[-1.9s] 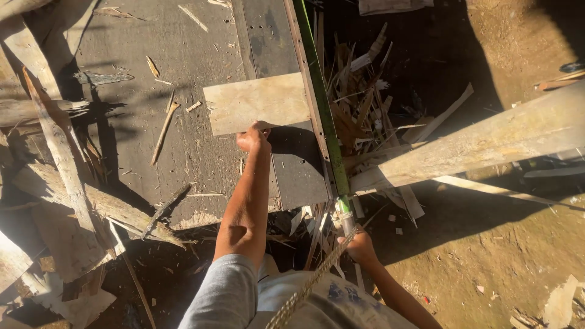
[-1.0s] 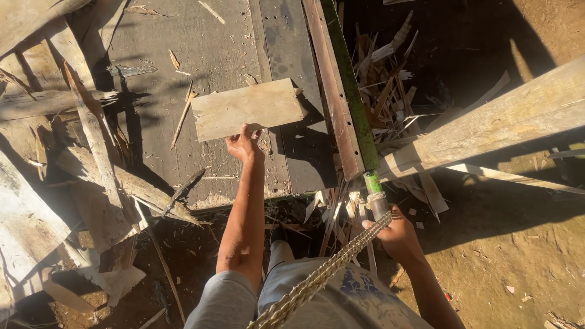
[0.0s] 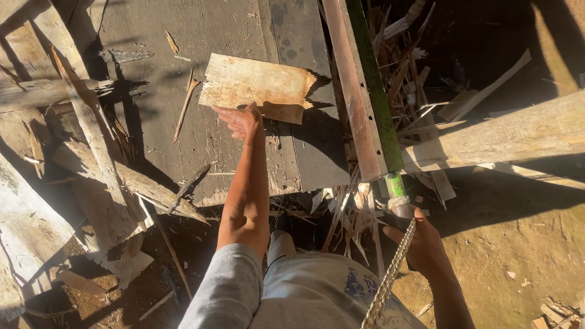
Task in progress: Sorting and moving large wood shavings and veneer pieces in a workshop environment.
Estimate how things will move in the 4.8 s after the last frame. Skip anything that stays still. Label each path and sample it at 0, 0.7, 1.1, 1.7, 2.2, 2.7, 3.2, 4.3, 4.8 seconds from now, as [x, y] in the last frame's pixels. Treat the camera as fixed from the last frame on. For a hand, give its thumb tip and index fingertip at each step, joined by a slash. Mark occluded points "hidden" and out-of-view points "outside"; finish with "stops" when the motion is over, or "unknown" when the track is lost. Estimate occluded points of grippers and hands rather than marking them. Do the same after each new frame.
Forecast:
short rectangular veneer piece: [257, 87] [278, 89] [286, 93] [283, 87] [256, 108] [261, 193] outside hidden outside
green-handled guillotine blade lever: [361, 96] [372, 92] [365, 99] [355, 101] [354, 102] [352, 68] [367, 73] stops
left hand: [252, 103]/[218, 110] [244, 97]/[213, 97] [247, 106]/[234, 107] [246, 105]/[234, 97] [228, 144]/[214, 144] [259, 230]/[256, 224] outside [3, 295]/outside [1, 241]/outside
right hand: [386, 230]/[401, 210] [386, 226]/[403, 212] [384, 233]/[392, 215] [374, 228]/[383, 214] [380, 241]/[391, 227] [435, 232]/[395, 212] [305, 248]/[305, 239] [112, 268]/[115, 256] [25, 270]/[34, 244]

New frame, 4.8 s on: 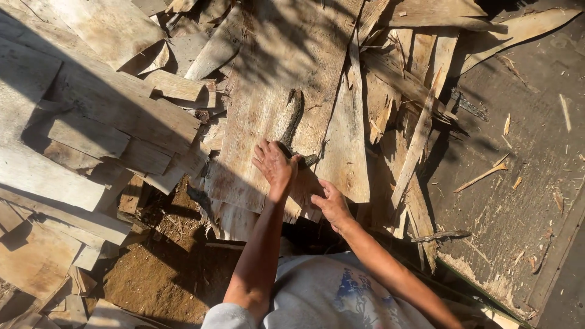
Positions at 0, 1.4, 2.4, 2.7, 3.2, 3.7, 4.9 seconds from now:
long golden veneer sheet: [279, 91] [286, 86] [408, 116] [503, 168] outside outside outside
left hand: [297, 155]/[270, 141] [224, 173]/[214, 175] [326, 216]/[330, 210] [373, 215]/[376, 209] [544, 285]/[552, 298] [493, 254]/[503, 279] [500, 301]/[493, 286]
right hand: [311, 198]/[318, 180] [313, 177]/[325, 164] [412, 214]/[414, 202] [476, 273]/[482, 264] outside [522, 306]/[556, 305] outside

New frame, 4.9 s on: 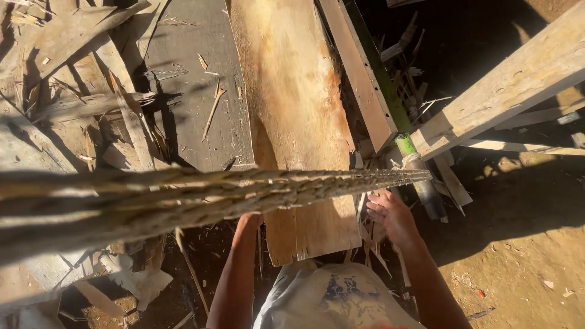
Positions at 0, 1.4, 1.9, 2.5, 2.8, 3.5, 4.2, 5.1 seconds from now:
green-handled guillotine blade lever: [366, 73] [347, 79] [353, 83] [353, 85] [356, 80] [353, 94] [351, 66] [371, 52]
long golden veneer sheet: [294, 114] [301, 104] [302, 92] [299, 87] [307, 81] [307, 81] [295, 83] [289, 100]
left hand: [267, 184]/[268, 177] [286, 163]/[278, 149] [285, 144]/[275, 129] [276, 131]/[257, 117] [373, 150]/[379, 151] [412, 189]/[406, 185] [291, 192]/[297, 200] [275, 228]/[277, 235]
right hand: [387, 197]/[379, 195] [386, 195]/[386, 185] [385, 198]/[390, 189] [386, 197]/[393, 189] [388, 194]/[393, 187] [368, 208]/[369, 208] [390, 185]/[387, 189] [332, 200]/[346, 190]

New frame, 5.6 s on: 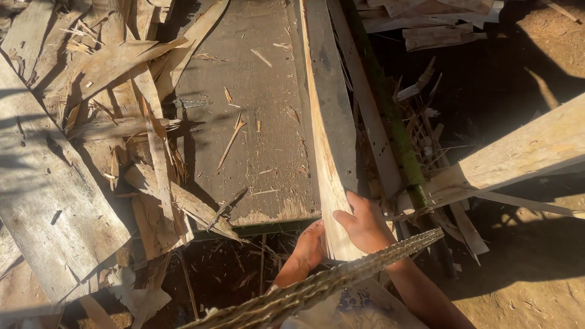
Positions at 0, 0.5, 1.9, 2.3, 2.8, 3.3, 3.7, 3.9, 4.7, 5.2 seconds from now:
green-handled guillotine blade lever: [382, 110] [382, 110] [369, 114] [357, 115] [357, 119] [358, 126] [362, 128] [370, 128] [367, 119] [372, 114]
long golden veneer sheet: [324, 146] [311, 131] [312, 131] [312, 127] [313, 117] [314, 121] [302, 128] [299, 132] [248, 170] [239, 165]
left hand: [322, 222]/[330, 220] [287, 213]/[289, 210] [298, 206]/[286, 182] [300, 204]/[287, 181] [298, 176]/[288, 154] [300, 172]/[288, 156] [285, 187]/[270, 173] [277, 189]/[264, 173] [176, 270]/[172, 239] [244, 219]/[258, 217]
right hand: [335, 213]/[339, 203] [300, 241]/[302, 217] [415, 241]/[413, 220] [392, 248]/[396, 234] [385, 241]/[393, 230] [375, 251]/[379, 236] [393, 251]/[398, 243] [397, 242]/[402, 243] [403, 246]/[410, 243] [413, 248]/[410, 238]

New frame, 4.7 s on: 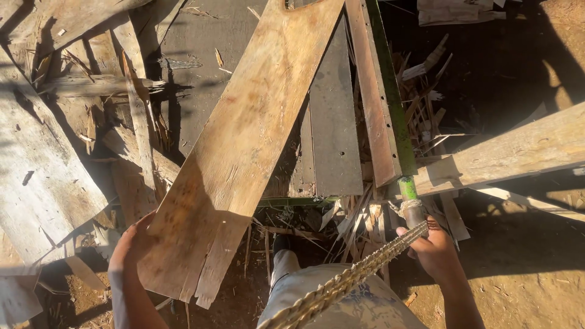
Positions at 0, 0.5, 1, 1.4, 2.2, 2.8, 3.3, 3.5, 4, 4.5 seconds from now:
green-handled guillotine blade lever: [379, 96] [385, 89] [382, 86] [381, 89] [378, 95] [382, 99] [376, 102] [372, 102] [370, 99] [368, 100]
long golden veneer sheet: [245, 142] [235, 137] [228, 140] [216, 150] [154, 169] [194, 161] [197, 126] [198, 115] [202, 110] [200, 105]
left hand: [167, 239]/[163, 208] [239, 192]/[252, 191] [213, 200]/[220, 197] [181, 229]/[193, 226] [81, 247]/[88, 234] [136, 191]/[141, 189] [174, 150]/[177, 148] [181, 137]/[184, 137] [196, 134]/[184, 141] [198, 131]/[186, 142]
right hand: [401, 231]/[408, 228] [410, 233]/[408, 222] [410, 236]/[407, 221] [410, 233]/[408, 232] [408, 232]/[406, 222] [402, 226]/[405, 221] [395, 220]/[401, 206] [390, 216]/[398, 204] [391, 215]/[397, 202] [384, 220]/[392, 211]

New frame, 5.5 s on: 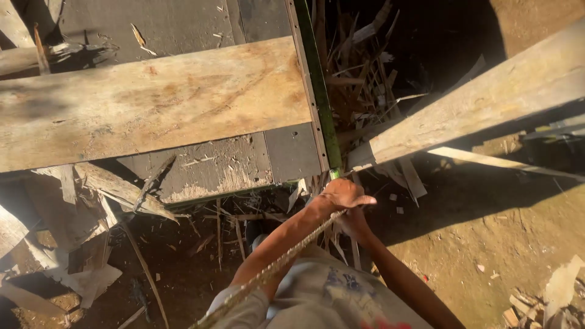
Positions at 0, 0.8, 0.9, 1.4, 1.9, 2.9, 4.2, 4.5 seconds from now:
green-handled guillotine blade lever: [315, 91] [335, 70] [339, 70] [342, 48] stops
long golden veneer sheet: [137, 105] [132, 131] [139, 144] [175, 212] [114, 281] hidden hidden hidden
long pale veneer sheet: [11, 228] [11, 228] [11, 228] [11, 228] [11, 228] outside outside outside
left hand: [375, 204]/[354, 200] [217, 142]/[210, 151] [218, 153]/[211, 156] [212, 219]/[207, 216] [178, 258]/[173, 246] outside outside [20, 264]/[28, 249]
right hand: [333, 213]/[334, 208] [371, 220]/[375, 217] [377, 218]/[378, 215] [336, 215]/[331, 212] [308, 203]/[300, 195] [42, 256]/[40, 232] outside/[12, 265] [63, 267]/[75, 251]

